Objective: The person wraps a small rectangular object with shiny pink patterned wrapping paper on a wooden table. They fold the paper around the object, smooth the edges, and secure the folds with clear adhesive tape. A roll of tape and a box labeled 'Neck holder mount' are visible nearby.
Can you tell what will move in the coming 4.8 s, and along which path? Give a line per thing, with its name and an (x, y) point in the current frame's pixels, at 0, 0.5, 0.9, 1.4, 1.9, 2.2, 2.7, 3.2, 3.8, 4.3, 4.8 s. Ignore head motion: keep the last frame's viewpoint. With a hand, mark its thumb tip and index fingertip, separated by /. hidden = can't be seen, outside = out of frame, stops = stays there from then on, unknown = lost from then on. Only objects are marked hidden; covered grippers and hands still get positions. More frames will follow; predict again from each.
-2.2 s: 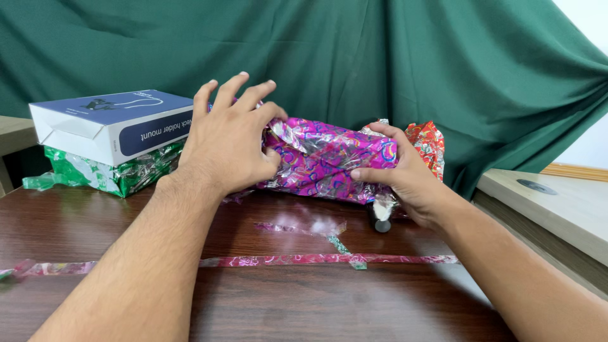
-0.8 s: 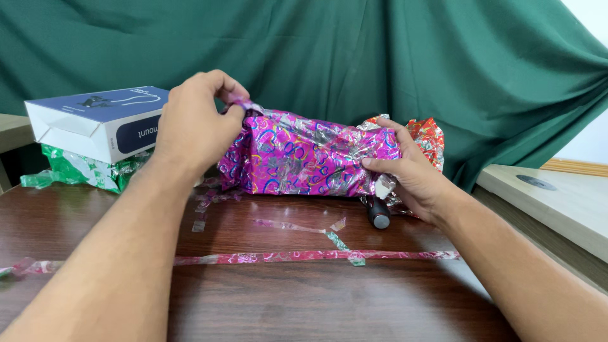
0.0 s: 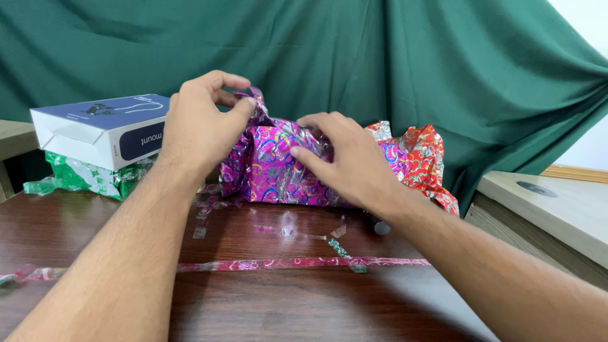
left hand: (249, 99)/(246, 90) (256, 92)/(255, 97) (249, 94)/(251, 99) (249, 90)/(245, 97) (244, 96)/(240, 99) (258, 88)/(251, 94) (272, 121)/(266, 121) (269, 119)/(272, 113) (267, 115)/(268, 104) (264, 110)/(265, 102) (255, 112)/(263, 79)
right hand: (290, 150)/(299, 122) (281, 135)/(279, 121) (275, 144)/(273, 125) (276, 150)/(274, 134) (277, 146)/(277, 144) (283, 131)/(274, 130) (286, 122)/(276, 123) (284, 120)/(277, 121) (280, 114)/(271, 122) (283, 116)/(275, 121) (282, 126)/(274, 118)

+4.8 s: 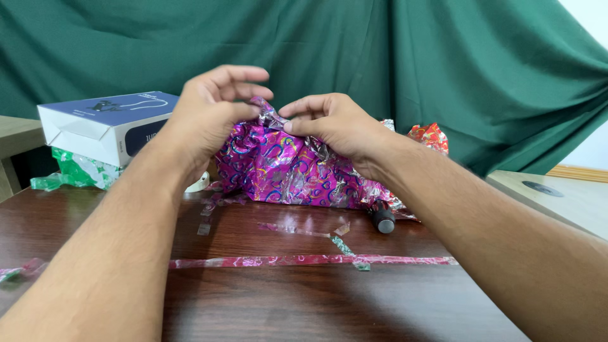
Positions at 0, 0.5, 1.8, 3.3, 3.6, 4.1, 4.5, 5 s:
left hand: (259, 112)/(267, 79) (275, 115)/(273, 117) (247, 107)/(250, 106) (247, 134)/(249, 136) (244, 124)/(240, 118) (245, 122)/(242, 125) (245, 113)/(241, 114) (252, 101)/(254, 104)
right hand: (286, 125)/(278, 117) (289, 112)/(282, 116) (283, 131)/(273, 133) (296, 144)/(264, 140) (290, 140)/(260, 138) (279, 162)/(260, 133) stops

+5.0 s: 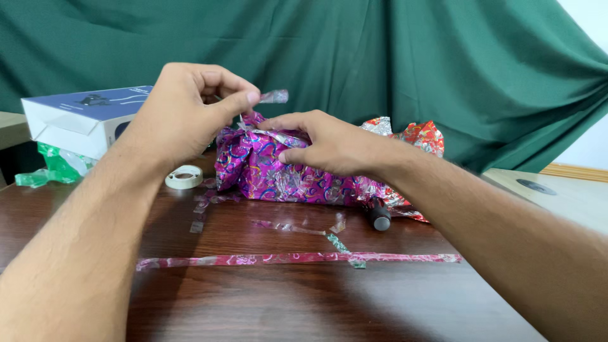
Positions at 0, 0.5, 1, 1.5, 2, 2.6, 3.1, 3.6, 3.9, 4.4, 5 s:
pink foil-wrapped package: (304, 168) (312, 163) (312, 163) (312, 163) (312, 163) (317, 161) stops
short pink-stained piece of clear tape: (272, 97) (277, 90) (283, 107) (276, 163) (256, 231) (268, 229) (276, 226) (283, 218) (276, 221) (285, 220) (286, 226)
left hand: (252, 97)/(253, 100) (248, 89)/(257, 94) (260, 101)/(270, 106) (242, 72)/(245, 92) (241, 86)/(239, 105) (254, 106)/(243, 125) (276, 164)/(248, 185) (286, 212)/(283, 221) (287, 213)/(272, 222) (286, 225)/(273, 222) (279, 232)/(272, 234)
right hand: (279, 161)/(257, 128) (284, 129)/(277, 105) (299, 107)/(295, 102) (303, 167)/(291, 163) (267, 227)/(267, 226) (269, 238)/(287, 223) (295, 205)/(288, 209) (306, 200)/(298, 198) (302, 207)/(297, 196) (300, 213)/(296, 213) (296, 223)/(294, 227)

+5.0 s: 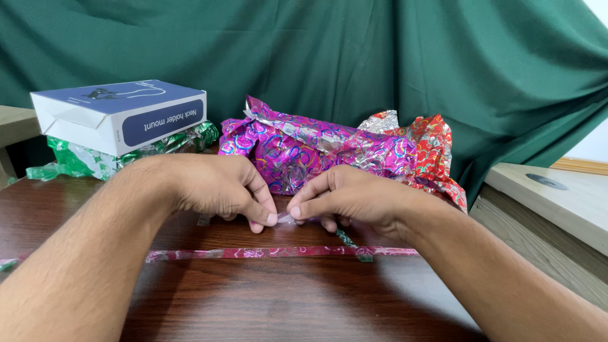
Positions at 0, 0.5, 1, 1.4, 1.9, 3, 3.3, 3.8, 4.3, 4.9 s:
left hand: (277, 225)/(269, 227) (274, 231)/(264, 228) (252, 200)/(206, 207) (262, 148)/(209, 93) (270, 135)/(272, 112) (239, 66)/(248, 107) (251, 99)/(250, 103) (226, 86)/(228, 69) (254, 118)/(242, 128) (251, 108)/(241, 109)
right hand: (293, 216)/(292, 221) (294, 229)/(302, 221) (297, 175)/(309, 182) (284, 168)/(292, 121) (300, 143)/(298, 133) (297, 136)/(294, 129) (292, 150)/(287, 135) (292, 166)/(277, 130) (292, 166)/(301, 111) (286, 172)/(286, 118)

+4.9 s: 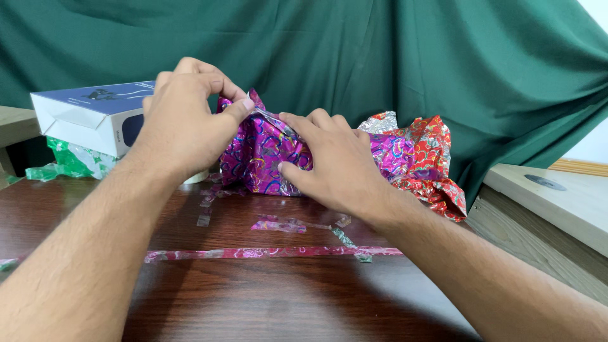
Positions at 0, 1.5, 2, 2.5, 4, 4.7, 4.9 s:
left hand: (249, 107)/(239, 108) (231, 85)/(231, 96) (259, 106)/(252, 109) (253, 112)/(250, 107) (255, 134)/(267, 125) (250, 139)/(245, 132) (250, 140)/(244, 136)
right hand: (284, 171)/(284, 117) (280, 178)/(282, 120) (281, 181)/(281, 121) (280, 181)/(285, 119) (290, 154)/(292, 125) stops

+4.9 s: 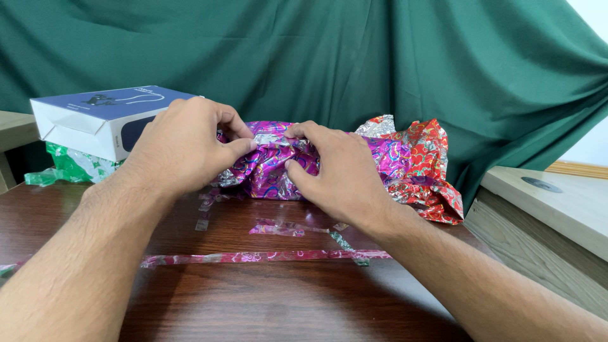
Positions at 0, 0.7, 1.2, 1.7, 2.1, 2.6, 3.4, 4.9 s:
left hand: (249, 146)/(243, 142) (249, 140)/(237, 139) (253, 121)/(245, 117) (254, 135)/(248, 138) (248, 129)/(246, 130) (270, 154)/(256, 141) (247, 133)/(239, 132) (259, 149)/(248, 153)
right hand: (288, 164)/(292, 134) (300, 133)/(293, 119) (294, 144)/(293, 114) (292, 145)/(286, 132) (296, 136)/(291, 131) (296, 136)/(291, 132) (292, 142)/(291, 131) (293, 152)/(290, 136)

